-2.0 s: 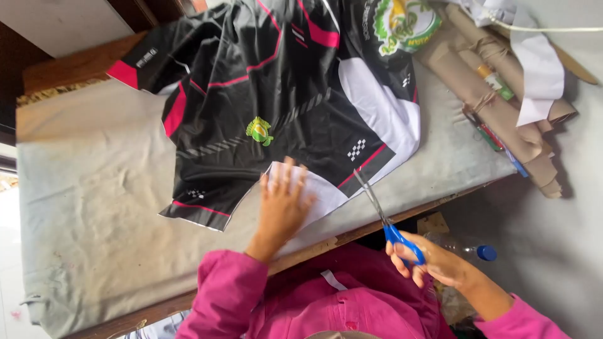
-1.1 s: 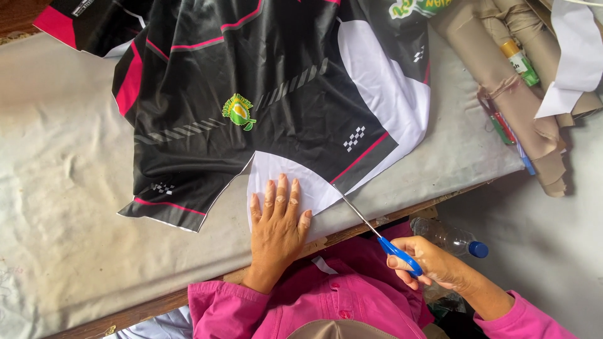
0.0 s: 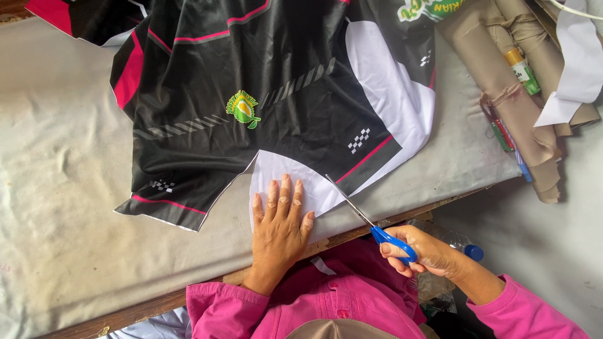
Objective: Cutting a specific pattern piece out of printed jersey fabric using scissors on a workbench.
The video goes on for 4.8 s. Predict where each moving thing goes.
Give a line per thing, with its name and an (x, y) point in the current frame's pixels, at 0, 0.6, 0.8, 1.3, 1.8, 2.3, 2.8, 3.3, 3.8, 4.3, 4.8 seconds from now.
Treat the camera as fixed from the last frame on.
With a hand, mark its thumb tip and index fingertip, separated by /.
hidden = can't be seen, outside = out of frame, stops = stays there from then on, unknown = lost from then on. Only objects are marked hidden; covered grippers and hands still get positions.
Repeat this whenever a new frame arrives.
blue-handled scissors: (374, 228) (378, 228) (379, 224) (370, 214) (362, 206) (362, 201) (354, 196) (352, 191) (348, 186) (342, 182) (336, 178)
right hand: (380, 248)/(394, 255) (382, 249)/(396, 253) (383, 247)/(398, 249) (373, 237)/(387, 242) (368, 228)/(382, 230) (366, 224)/(381, 224) (361, 220)/(372, 217) (358, 214)/(372, 212) (352, 208)/(366, 207) (347, 205)/(362, 200) (341, 201)/(356, 194)

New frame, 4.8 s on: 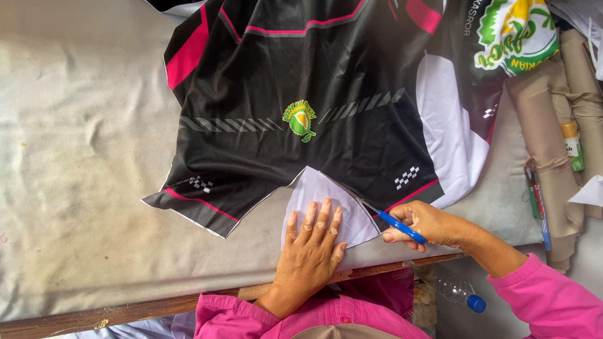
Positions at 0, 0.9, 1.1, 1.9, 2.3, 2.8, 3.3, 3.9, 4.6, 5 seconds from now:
blue-handled scissors: (381, 214) (372, 206) (371, 204) (383, 224) (379, 214) (381, 199) (378, 196) (469, 243) (488, 302) (476, 302)
black and pink printed jersey fabric: (315, 98) (315, 98) (315, 98) (315, 98) (315, 98) (315, 98) (315, 98) (315, 98) (315, 98) (331, 67)
white fabric offcut: (326, 206) (326, 206) (326, 206) (313, 207) (314, 212) (314, 211) (314, 213) (93, 271) hidden hidden
left hand: (343, 242)/(340, 209) (342, 244)/(339, 211) (341, 245)/(338, 212) (318, 246)/(318, 245) (319, 251)/(321, 252) (318, 250)/(321, 253) (317, 252)/(318, 255) (52, 268)/(90, 263) unknown
right hand: (382, 239)/(399, 235) (373, 231)/(389, 229) (372, 229)/(391, 228) (386, 243)/(398, 245) (383, 233)/(404, 230) (390, 223)/(418, 214) (387, 219)/(417, 207) (459, 271)/(464, 277) (466, 320)/(460, 322) (449, 316)/(441, 316)

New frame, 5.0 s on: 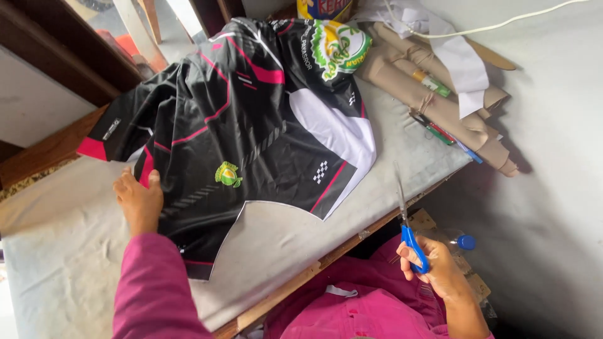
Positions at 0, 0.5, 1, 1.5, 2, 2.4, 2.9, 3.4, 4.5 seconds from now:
blue-handled scissors: (406, 226) (395, 217) (404, 147) (417, 156) (377, 131) stops
black and pink printed jersey fabric: (240, 132) (211, 146) (191, 165) (177, 157) (163, 169) (158, 185) (178, 187) (204, 202) (203, 182)
left hand: (154, 176)/(135, 175) (85, 280)/(79, 282) (220, 165)/(210, 160) (253, 64)/(241, 55) (137, 169)/(130, 162) (121, 290)/(87, 292) (132, 303)/(125, 286) (138, 321)/(128, 319) (152, 207)/(151, 201)
right hand: (402, 251)/(401, 255) (392, 239)/(389, 243) (399, 169)/(408, 166) (402, 173)/(412, 173) (391, 150)/(398, 139) (262, 153)/(253, 143) (292, 144)/(290, 143) (333, 187)/(333, 183) (326, 149)/(325, 147)

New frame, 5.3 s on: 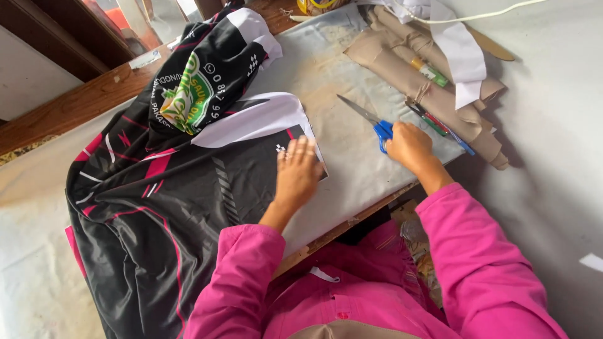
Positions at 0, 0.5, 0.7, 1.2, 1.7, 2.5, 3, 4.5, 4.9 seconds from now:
blue-handled scissors: (378, 124) (361, 221) (349, 215) (353, 210) (344, 206) (344, 207) (337, 198) (335, 195) (333, 192)
left hand: (325, 170)/(316, 148) (304, 163)/(298, 142) (303, 162)/(297, 142) (301, 160)/(295, 140) (301, 161)/(294, 139) (301, 161)/(294, 139) (300, 160)/(293, 138) (310, 166)/(291, 139) (309, 166)/(291, 139)
right hand: (388, 146)/(397, 136) (376, 234)/(369, 250) (363, 230)/(358, 247) (365, 228)/(364, 244) (352, 224)/(352, 237) (350, 229)/(356, 235) (340, 218)/(350, 227) (339, 214)/(346, 224) (335, 212)/(344, 221)

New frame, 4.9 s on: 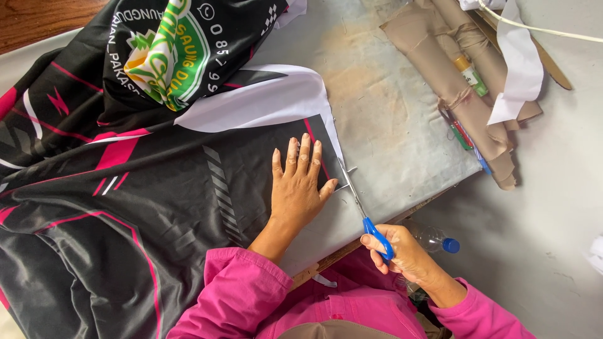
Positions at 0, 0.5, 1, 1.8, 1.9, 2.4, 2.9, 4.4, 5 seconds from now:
blue-handled scissors: (366, 218) (363, 212) (361, 205) (356, 195) (356, 191) (353, 186) (351, 181) (363, 162) (419, 138)
black and pink printed jersey fabric: (155, 164) (155, 164) (155, 164) (155, 164) (155, 164) (155, 164) (155, 164) (155, 164) (175, 199)
left hand: (337, 180)/(318, 142) (337, 180)/(318, 142) (335, 181)/(319, 144) (335, 181)/(319, 144) (335, 180)/(318, 144) (334, 181)/(319, 144) (335, 181)/(318, 143) (340, 194)/(324, 153) (330, 316)/(324, 309)
right hand: (362, 238)/(371, 249) (359, 231)/(368, 242) (355, 221)/(363, 234) (350, 208)/(358, 223) (350, 205)/(356, 220) (347, 199)/(354, 215) (344, 192)/(351, 207) (356, 178)/(364, 189) (419, 150)/(428, 145)

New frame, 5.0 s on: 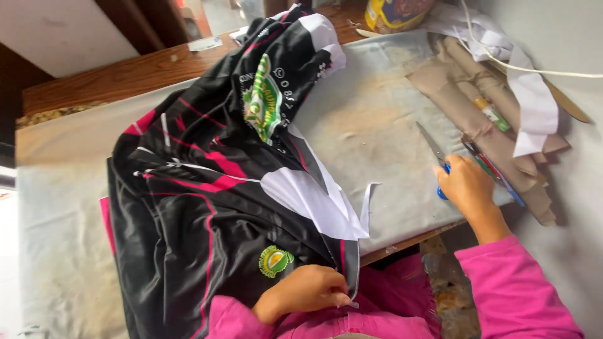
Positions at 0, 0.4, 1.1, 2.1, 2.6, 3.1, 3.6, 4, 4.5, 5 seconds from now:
black and pink printed jersey fabric: (236, 188) (232, 180) (284, 126) (284, 148) (289, 154) (300, 146) (304, 123) (297, 116) (286, 141) (285, 140)
left hand: (344, 294)/(340, 291) (176, 253)/(118, 256) (173, 118)/(132, 98) (218, 211)/(212, 210) (300, 249)/(299, 254) (311, 124)/(299, 110) (275, 55)/(272, 55) (336, 167)/(333, 156) (314, 241)/(312, 240) (210, 260)/(214, 246)
right hand: (437, 169)/(447, 166) (257, 104)/(293, 71) (478, 67)/(512, 52) (368, 221)/(366, 213) (377, 210)/(370, 202) (406, 183)/(409, 181) (418, 159)/(422, 159) (393, 204)/(399, 193) (413, 238)/(413, 236) (416, 244)/(411, 245)

